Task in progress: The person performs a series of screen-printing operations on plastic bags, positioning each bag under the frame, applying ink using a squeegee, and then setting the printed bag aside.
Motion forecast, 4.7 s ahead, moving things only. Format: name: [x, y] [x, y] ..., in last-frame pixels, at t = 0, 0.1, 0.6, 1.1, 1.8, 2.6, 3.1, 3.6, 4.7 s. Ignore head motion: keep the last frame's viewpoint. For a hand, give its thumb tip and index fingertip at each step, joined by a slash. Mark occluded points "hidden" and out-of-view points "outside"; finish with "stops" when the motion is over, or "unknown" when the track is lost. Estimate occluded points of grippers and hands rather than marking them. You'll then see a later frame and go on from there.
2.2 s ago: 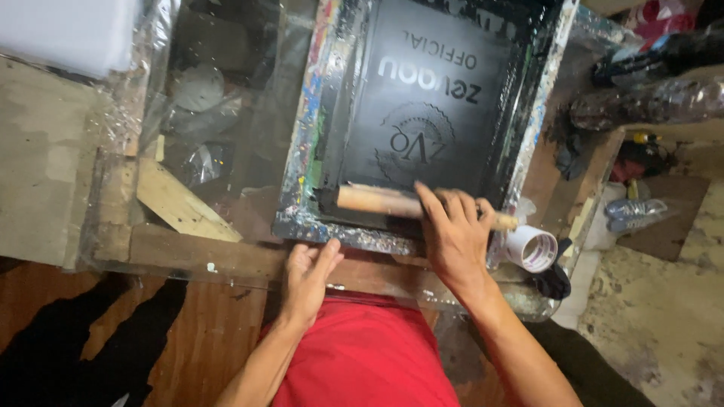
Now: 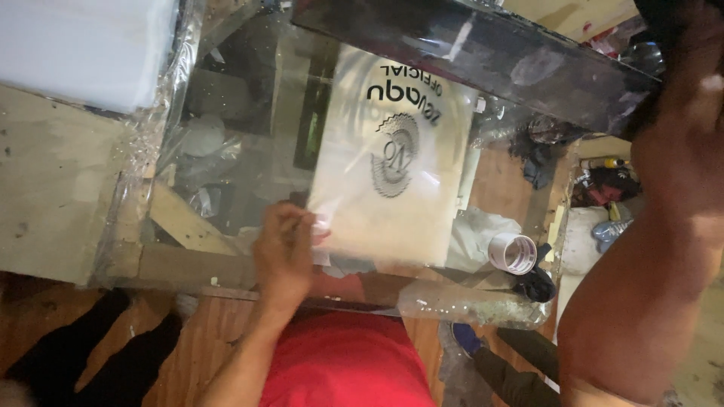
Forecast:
paint-stained screen printing frame: [486, 51] [477, 50] [423, 99] [397, 133] [394, 139] [469, 47] [494, 41] [491, 47] [405, 121]
wooden squeegee: [690, 28] [681, 35] [487, 159] [405, 212] [425, 57] [656, 17] hidden hidden [441, 24]
clear plastic bag: [390, 164] [373, 169] [201, 189] [201, 189] hidden hidden hidden hidden hidden
clear plastic bag: hidden hidden [376, 236] hidden hidden [400, 156] [413, 159] [372, 173] [54, 317]
left hand: [304, 218]/[301, 217] [272, 228]/[264, 222] [220, 283]/[179, 252] [328, 270]/[312, 275] [328, 269]/[316, 272] [353, 210]/[337, 177] [329, 214]/[333, 208] [272, 230]/[266, 223] [341, 276]/[317, 278]
right hand: [684, 62]/outside [670, 61]/[673, 18] [532, 194]/[556, 160] [407, 225]/[402, 193] [419, 77]/[424, 40] [621, 93]/[677, 50] [671, 70]/[712, 21] [673, 88]/[710, 26] [439, 50]/[436, 15]

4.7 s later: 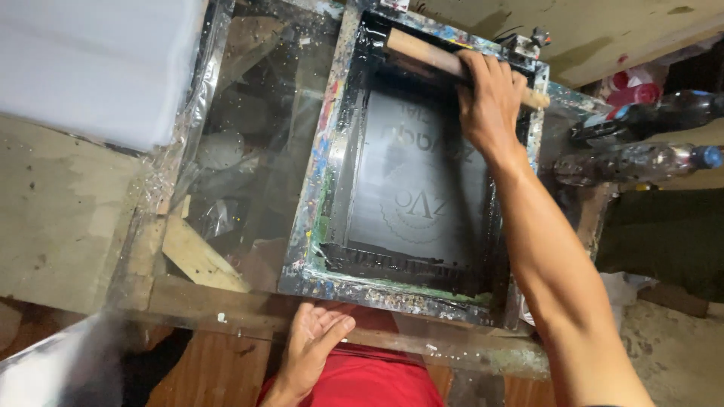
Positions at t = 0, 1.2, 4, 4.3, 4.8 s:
paint-stained screen printing frame: [421, 167] [410, 176] [467, 158] [488, 207] [438, 182]
wooden squeegee: [464, 70] [439, 143] hidden [574, 244] [453, 269]
clear plastic bag: hidden hidden [329, 247] [218, 281] [218, 281]
left hand: [347, 321]/[323, 320] [334, 310]/[331, 314] [193, 289]/[174, 287] [158, 331]/[74, 346] [351, 316]/[332, 319]
right hand: [461, 95]/[459, 62] [433, 167]/[432, 127] outside [631, 297]/[670, 261] [448, 287]/[447, 252]

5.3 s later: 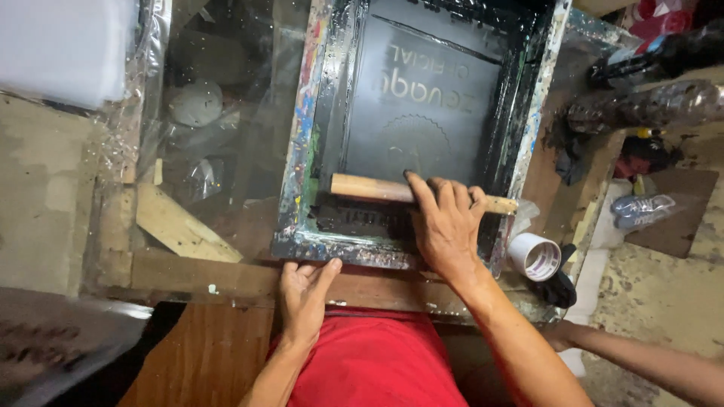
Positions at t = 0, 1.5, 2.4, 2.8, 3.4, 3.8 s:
paint-stained screen printing frame: [421, 115] [535, 31] [513, 67] [469, 127] [428, 109] [424, 110]
wooden squeegee: [419, 194] hidden outside [555, 243] outside [456, 80]
clear plastic bag: hidden [416, 159] [297, 165] [204, 203] [204, 203] hidden
left hand: [335, 263]/[316, 261] [334, 223]/[321, 210] [176, 254]/[156, 262] [316, 298]/[275, 252] [351, 280]/[323, 281] [346, 274]/[319, 279]
right hand: [418, 208]/[412, 175] outside outside [618, 267]/[638, 253] [493, 21]/outside [454, 97]/[449, 65]

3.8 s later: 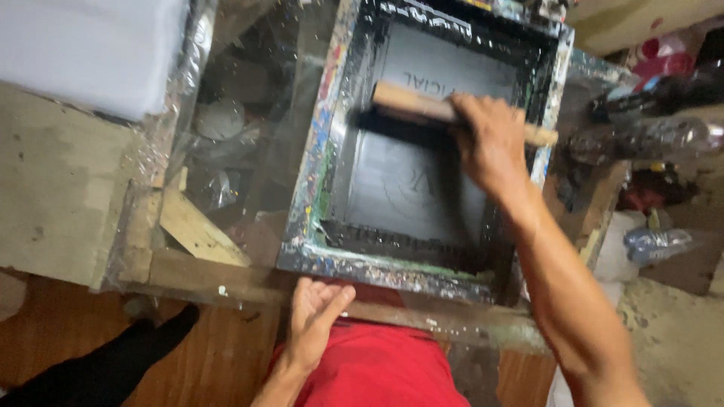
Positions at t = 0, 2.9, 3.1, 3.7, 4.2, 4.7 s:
paint-stained screen printing frame: [428, 141] [529, 110] [522, 113] [515, 125] [520, 133] [560, 136]
wooden squeegee: [458, 115] hidden hidden outside outside outside
clear plastic bag: hidden [413, 230] [414, 225] [326, 237] [156, 185] [190, 263]
left hand: [346, 292]/[321, 295] [341, 266]/[335, 254] [340, 266]/[339, 256] [193, 271]/[177, 266] [54, 275]/[42, 272] [424, 163]/[407, 139]
right hand: [456, 131]/[451, 102] outside outside outside outside outside

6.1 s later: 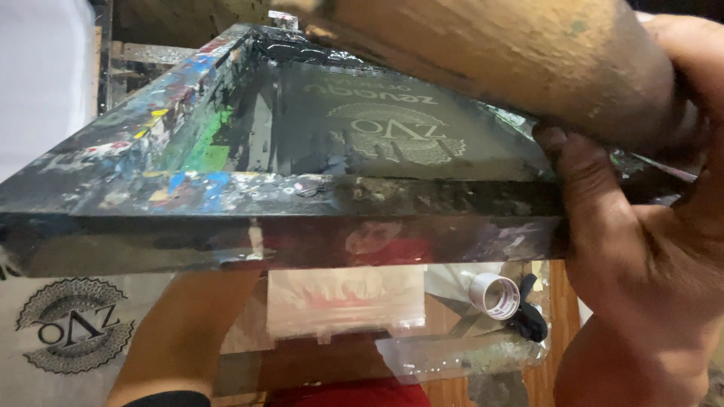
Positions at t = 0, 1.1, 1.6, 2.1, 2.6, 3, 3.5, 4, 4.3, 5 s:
paint-stained screen printing frame: [362, 141] [381, 153] [384, 161] [380, 170] [376, 157] [370, 135] [369, 162] [349, 183] [346, 178] [333, 175]
wooden squeegee: [498, 62] [446, 58] [429, 64] [435, 75] [485, 68] [574, 87] [437, 237] [374, 269] [367, 256] [361, 140]
clear plastic bag: [345, 296] [345, 303] [345, 311] [345, 315] [349, 308] [358, 283] hidden hidden hidden hidden
left hand: [321, 193]/[313, 182] [313, 206]/[312, 199] [303, 216]/[304, 210] [294, 224]/[296, 219] [280, 234]/[283, 231] [272, 262]/[277, 259] [295, 347]/[262, 304] [295, 336]/[272, 348] [296, 331]/[269, 341] [291, 339]/[272, 345]
right hand: [576, 114]/[624, 50] [621, 130]/[651, 86] [618, 133]/[645, 93] [622, 140]/[641, 104] [617, 152]/[625, 120] [571, 107]/[575, 81] [499, 251]/[500, 218] [377, 279]/[365, 249] [366, 266]/[351, 242] [368, 156]/[357, 129]

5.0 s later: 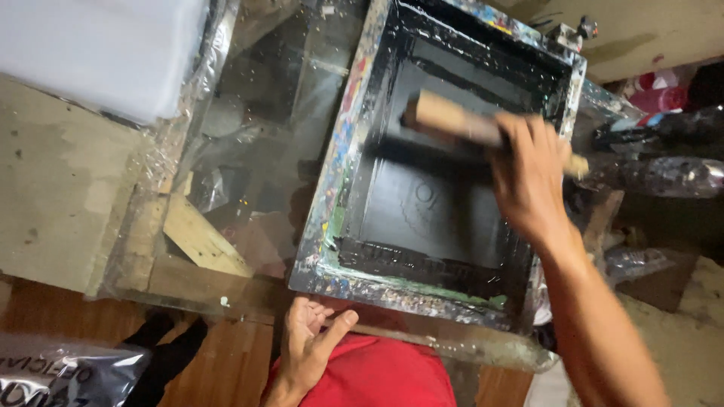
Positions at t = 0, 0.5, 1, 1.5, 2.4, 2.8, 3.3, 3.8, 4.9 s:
paint-stained screen printing frame: [443, 164] [569, 164] [564, 107] [544, 118] [477, 167] [458, 158] [454, 171] [452, 178] [544, 144]
wooden squeegee: [492, 136] outside outside outside [526, 222] [507, 69] [449, 276] [460, 217] outside
clear plastic bag: hidden [445, 258] [448, 212] [425, 215] [87, 354] hidden hidden hidden hidden
left hand: [350, 316]/[324, 313] [385, 280]/[352, 227] [359, 250]/[359, 242] [311, 248]/[306, 250] [374, 336]/[342, 317] [371, 323]/[342, 313] [358, 306]/[332, 311] [357, 311]/[351, 317] [387, 298]/[363, 251]
right hand: [491, 155]/[494, 122] outside outside outside [541, 247]/[543, 209] [498, 87]/[500, 55] [451, 278]/[440, 253] [450, 234]/[452, 197] [715, 228]/outside

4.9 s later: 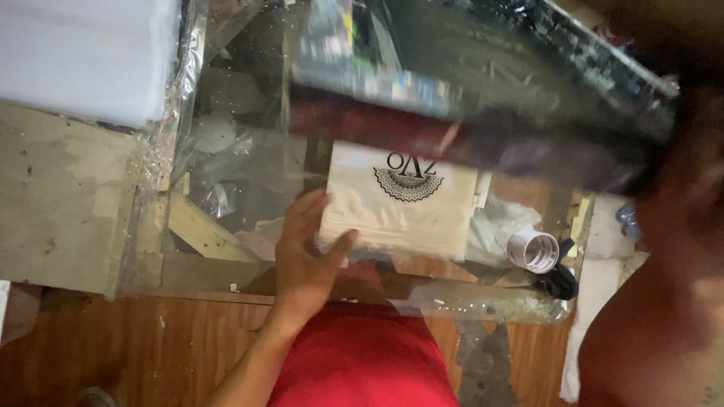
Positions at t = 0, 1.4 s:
paint-stained screen printing frame: [481, 85] [464, 67]
clear plastic bag: [402, 190] [258, 173]
left hand: [357, 241]/[330, 204] [151, 257]/[139, 253]
right hand: [639, 129]/[676, 94] [670, 99]/[713, 66]

